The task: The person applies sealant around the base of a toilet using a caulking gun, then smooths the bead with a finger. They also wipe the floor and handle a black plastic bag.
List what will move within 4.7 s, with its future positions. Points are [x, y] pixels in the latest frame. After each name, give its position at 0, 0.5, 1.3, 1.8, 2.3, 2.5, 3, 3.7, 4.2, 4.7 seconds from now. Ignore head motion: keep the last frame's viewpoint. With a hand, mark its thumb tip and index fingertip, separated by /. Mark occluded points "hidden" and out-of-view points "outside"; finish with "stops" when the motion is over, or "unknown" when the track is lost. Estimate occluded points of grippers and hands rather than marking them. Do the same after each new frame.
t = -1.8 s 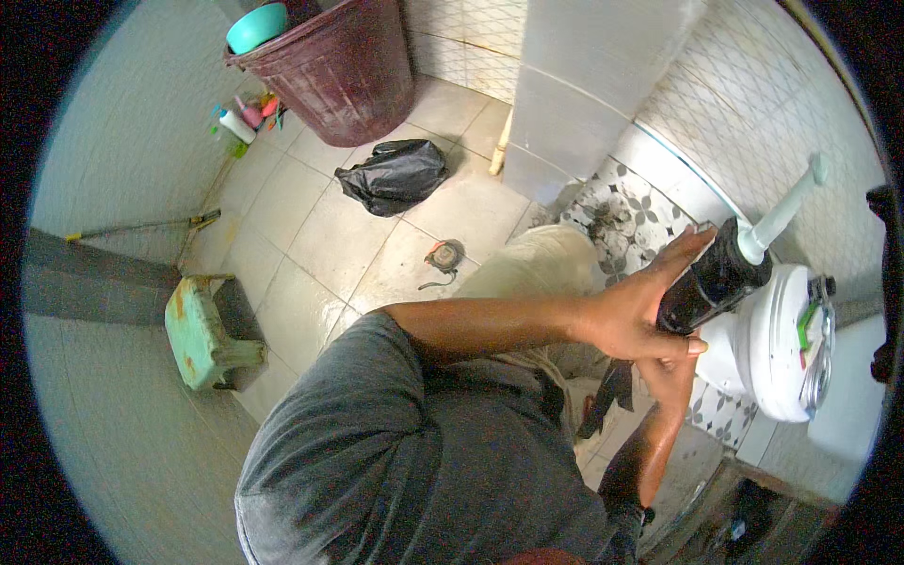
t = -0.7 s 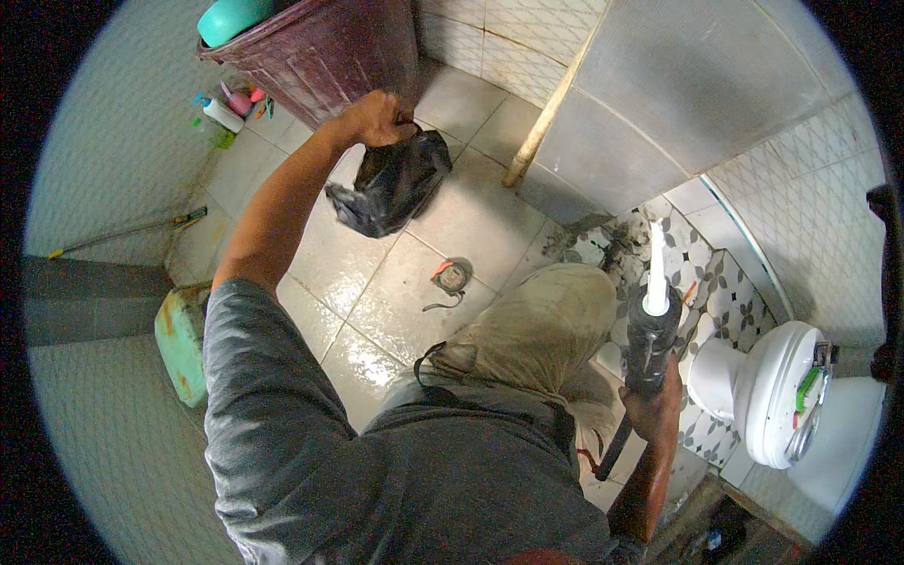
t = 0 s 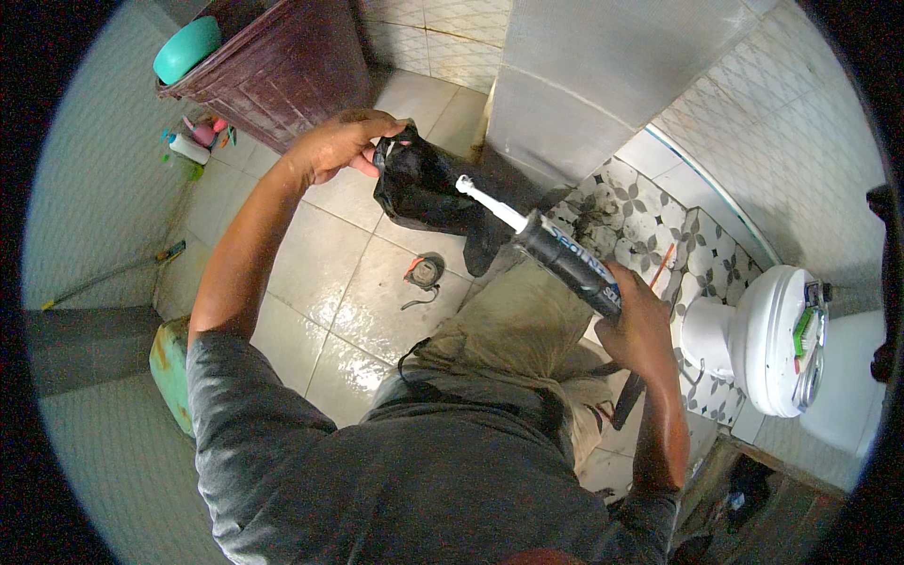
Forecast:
black caulking gun with sealant tube: [579, 271] [574, 241] [588, 249] [652, 304] [702, 346] [720, 368] [742, 404] [711, 492] outside [618, 560]
black plastic bag: [428, 191] [469, 227] [434, 218] [383, 143] [412, 176] [402, 168] stops
left hand: [405, 123]/[406, 139] [465, 225]/[467, 211] [426, 156]/[411, 166] [352, 126]/[349, 133] [402, 188]/[390, 177] [497, 209]/[493, 192] [628, 326]/[637, 308] [609, 289]/[613, 278] [617, 253]/[624, 242] [646, 272]/[653, 259]
right hand: [610, 324]/[612, 265] [599, 293]/[606, 240] [614, 296]/[617, 242] [638, 347]/[656, 307] [652, 366]/[689, 335] [664, 374]/[705, 356] [686, 376]/[710, 369] [700, 468]/[698, 459] [640, 564]/[639, 562] [596, 542]/[602, 549]

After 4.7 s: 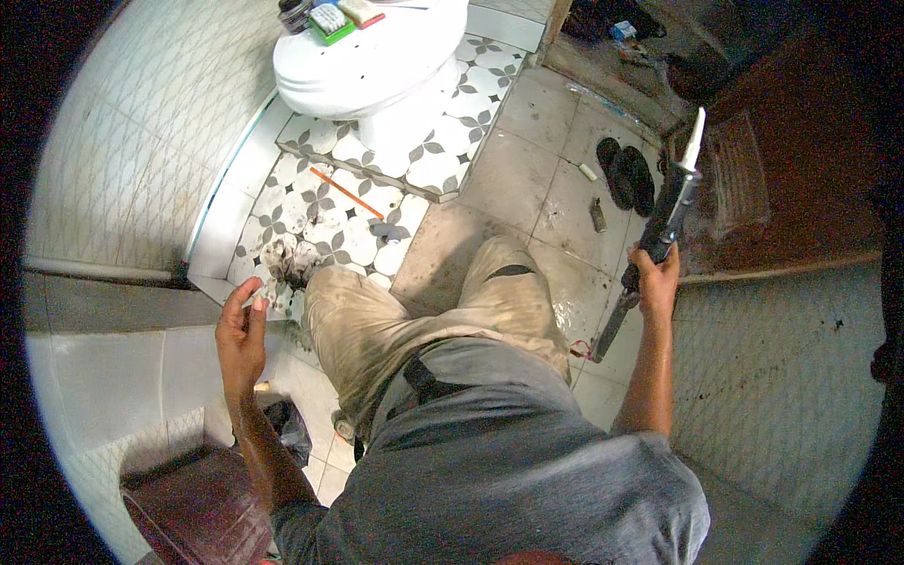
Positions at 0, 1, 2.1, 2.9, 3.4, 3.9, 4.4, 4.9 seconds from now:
black caulking gun with sealant tube: [662, 229] [606, 255] [523, 161] [505, 176] [521, 183] [482, 176] stops
left hand: [261, 299]/[257, 282] [201, 350]/[182, 329] [261, 322]/[248, 307] [154, 172]/[140, 167] unknown
right hand: [637, 251]/[651, 239] [594, 287]/[604, 251] [518, 204]/[522, 170] [505, 200]/[515, 181] [519, 210]/[541, 184] [376, 201]/[371, 178] [333, 135]/[333, 125] [388, 71]/[396, 65]

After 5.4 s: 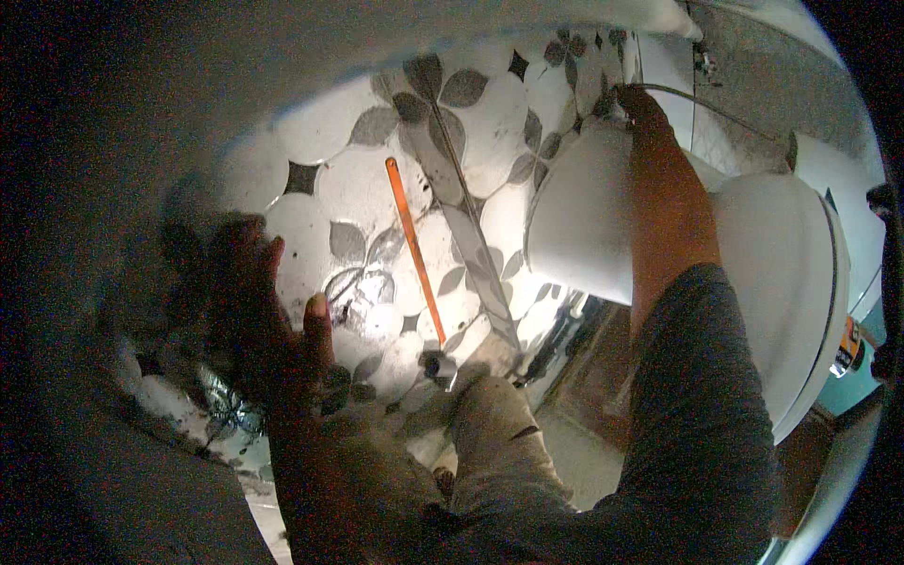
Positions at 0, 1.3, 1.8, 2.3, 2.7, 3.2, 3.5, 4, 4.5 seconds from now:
left hand: [313, 279]/[269, 230] [334, 293]/[270, 233] [341, 301]/[269, 235] [342, 301]/[258, 233] [324, 290]/[280, 237] [328, 289]/[283, 237] [323, 282]/[277, 231] [318, 275]/[279, 226] [326, 275]/[280, 221]
right hand: [612, 111]/[618, 110] [583, 84]/[591, 82] [586, 92]/[594, 89] [598, 108]/[605, 104] [602, 110]/[607, 107] [602, 110]/[605, 106] [598, 99]/[598, 95] [598, 99]/[595, 96] [590, 110]/[585, 105]

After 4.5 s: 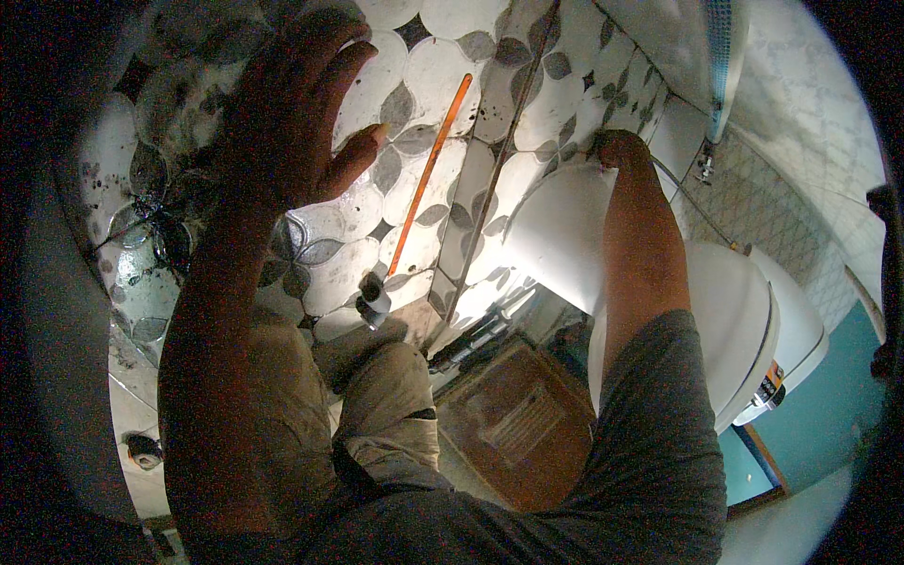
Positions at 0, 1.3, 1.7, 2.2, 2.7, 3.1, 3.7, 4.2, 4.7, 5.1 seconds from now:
left hand: [359, 123]/[374, 44] [378, 113]/[377, 38] [382, 124]/[358, 47] [385, 126]/[355, 46] [388, 126]/[354, 45] [386, 128]/[356, 44] [377, 121]/[353, 46] [382, 126]/[360, 48] [357, 108]/[364, 35] [363, 109]/[378, 42]
right hand: [596, 153]/[592, 148] [596, 152]/[592, 145] [584, 153]/[580, 146] [569, 153]/[568, 150] [549, 156]/[555, 153] [534, 167]/[544, 161] [513, 202]/[534, 186] [501, 236]/[522, 198] [502, 250]/[516, 214] [525, 241]/[539, 200]

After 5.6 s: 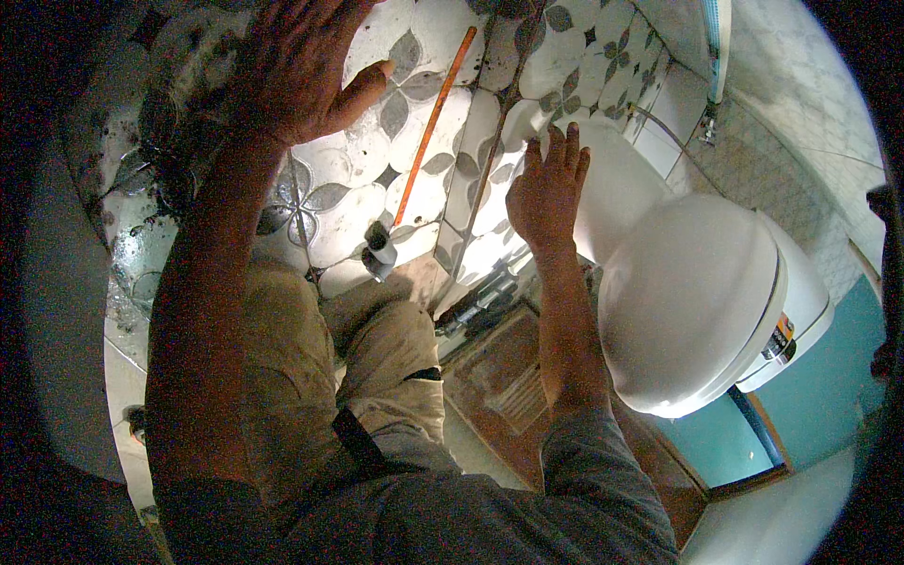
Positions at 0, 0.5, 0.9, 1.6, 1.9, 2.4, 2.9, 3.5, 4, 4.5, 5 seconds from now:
left hand: [380, 68]/outside [383, 66]/outside [386, 65]/outside [390, 65]/outside [380, 65]/outside [381, 66]/outside [384, 66]/outside [366, 48]/outside [217, 278]/[199, 221] [295, 481]/[275, 434] [315, 522]/[339, 509]
right hand: [527, 174]/[538, 137] [508, 196]/[520, 163] [523, 211]/[532, 166] [539, 198]/[538, 155] [535, 202]/[527, 167] [522, 199]/[522, 159] [506, 247]/[501, 213] [447, 405]/[461, 380] [396, 382]/[430, 373] [412, 375]/[445, 381] [440, 282]/[491, 281]

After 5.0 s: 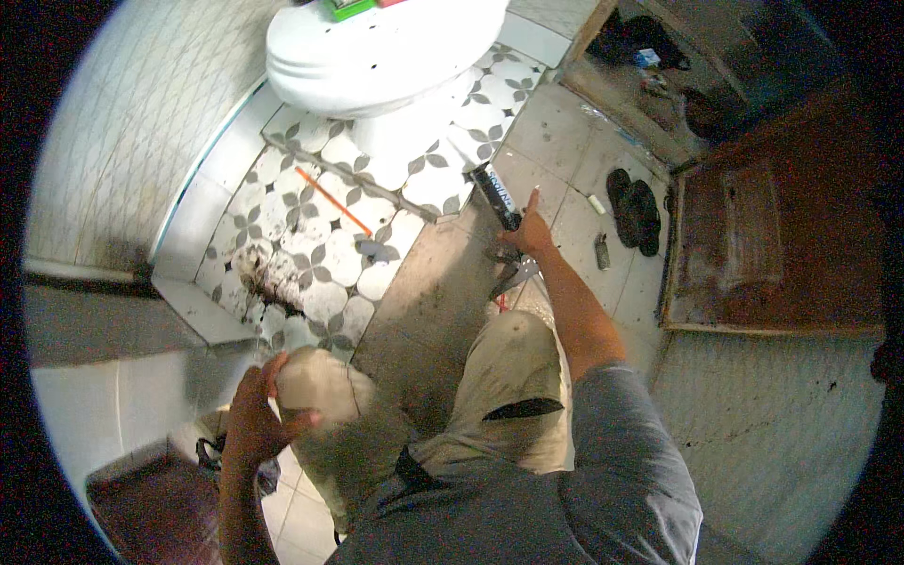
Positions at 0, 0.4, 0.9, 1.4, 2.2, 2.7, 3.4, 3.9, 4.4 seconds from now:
black caulking gun with sealant tube: [503, 205] [540, 193] [634, 139] [607, 120] [555, 134] [551, 138] [560, 126] stops
left hand: [317, 422]/[282, 357] [291, 381]/[257, 320] [175, 127]/[178, 35] [161, 91]/[151, 20] [415, 1]/outside [271, 54]/[200, 84] [240, 91]/[176, 124] [270, 49]/[202, 59] [534, 140]/[511, 137]
right hand: [500, 236]/[541, 192] [538, 228]/[580, 190] [637, 181]/[674, 134] [613, 150]/[636, 108] [556, 154]/[576, 124] [567, 155]/[569, 129] [531, 65]/[525, 53] [582, 187]/[599, 172] [586, 181]/[618, 179]

